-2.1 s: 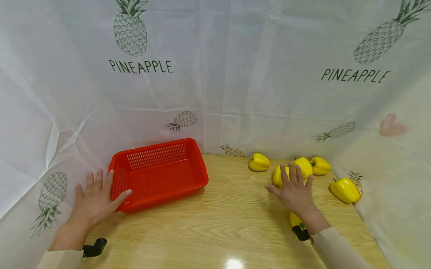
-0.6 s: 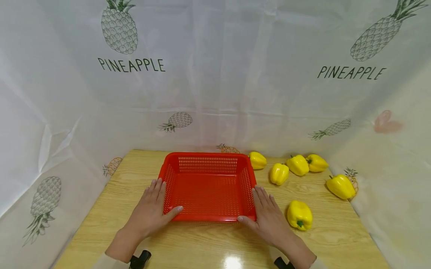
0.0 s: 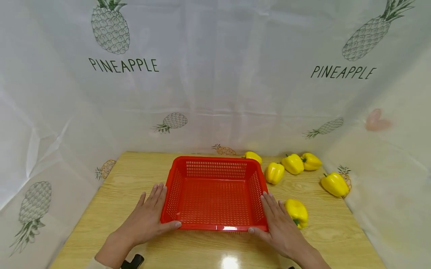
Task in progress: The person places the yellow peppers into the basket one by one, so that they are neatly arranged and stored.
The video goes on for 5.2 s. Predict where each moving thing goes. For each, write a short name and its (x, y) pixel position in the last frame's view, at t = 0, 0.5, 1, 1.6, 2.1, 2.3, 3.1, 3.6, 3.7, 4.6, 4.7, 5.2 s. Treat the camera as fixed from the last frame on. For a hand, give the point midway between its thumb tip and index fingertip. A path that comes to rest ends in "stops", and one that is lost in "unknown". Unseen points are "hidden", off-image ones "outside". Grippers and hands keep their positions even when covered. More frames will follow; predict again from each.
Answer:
yellow bell pepper: (296, 213) (296, 213) (296, 213) (295, 210) (293, 207) (295, 203) (299, 201) (300, 206) (300, 206) (299, 200) stops
right hand: (258, 215) (258, 215) (260, 213) (298, 210) (300, 210) (306, 206) (303, 203) (305, 207) (305, 206) (303, 203) stops

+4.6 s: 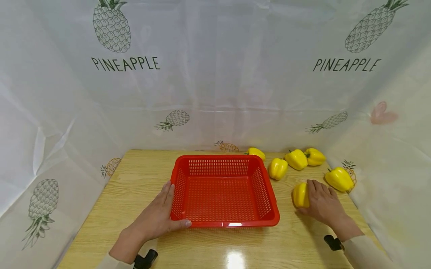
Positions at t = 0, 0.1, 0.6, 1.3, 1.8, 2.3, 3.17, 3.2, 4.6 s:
yellow bell pepper: (302, 196) (302, 195) (301, 193) (299, 187) (294, 181) (284, 172) (246, 164) (244, 164) (202, 179)
right hand: (307, 199) (307, 199) (305, 197) (302, 192) (297, 184) (288, 174) (247, 166) (245, 166) (201, 183)

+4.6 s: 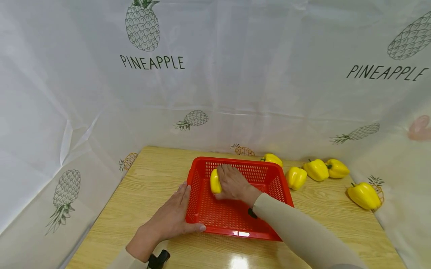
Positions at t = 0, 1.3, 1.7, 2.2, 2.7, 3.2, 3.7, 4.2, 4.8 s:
right hand: (216, 185) (215, 187) (215, 187) (220, 181) (247, 165) (291, 162) (297, 173) (297, 178) (300, 182)

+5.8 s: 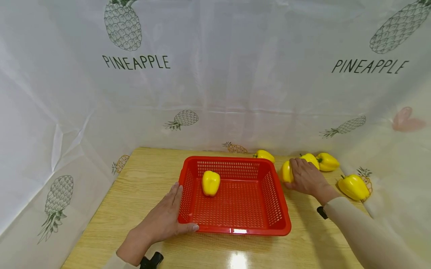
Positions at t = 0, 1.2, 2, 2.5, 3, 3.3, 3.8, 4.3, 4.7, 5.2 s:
yellow bell pepper: (289, 172) (274, 167) (240, 169) (232, 175) (230, 182) stops
right hand: (292, 176) (278, 169) (241, 171) (232, 178) (230, 184) stops

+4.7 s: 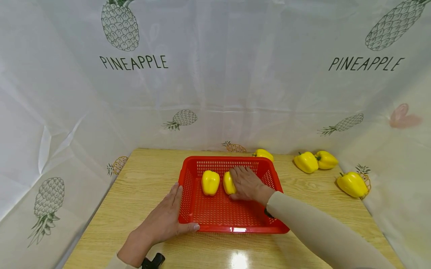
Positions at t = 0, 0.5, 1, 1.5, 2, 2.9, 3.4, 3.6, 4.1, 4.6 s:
yellow bell pepper: (352, 185) (352, 185) (352, 185) (352, 185) (352, 185) (352, 185) (352, 184) (351, 183) (348, 182) (336, 181)
right hand: (230, 186) (231, 186) (230, 185) (237, 172) (276, 160) (348, 176) (364, 186) (362, 183) (358, 185) (339, 184)

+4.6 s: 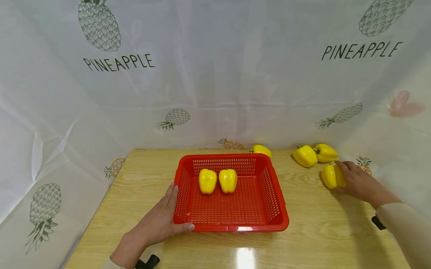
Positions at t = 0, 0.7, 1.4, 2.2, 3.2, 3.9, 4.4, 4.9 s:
yellow bell pepper: (333, 176) (329, 178) (315, 176) (297, 167) (262, 163) (249, 174) (246, 178) (246, 181)
right hand: (340, 178) (335, 181) (322, 179) (302, 170) (267, 165) (251, 176) (248, 180) (249, 184)

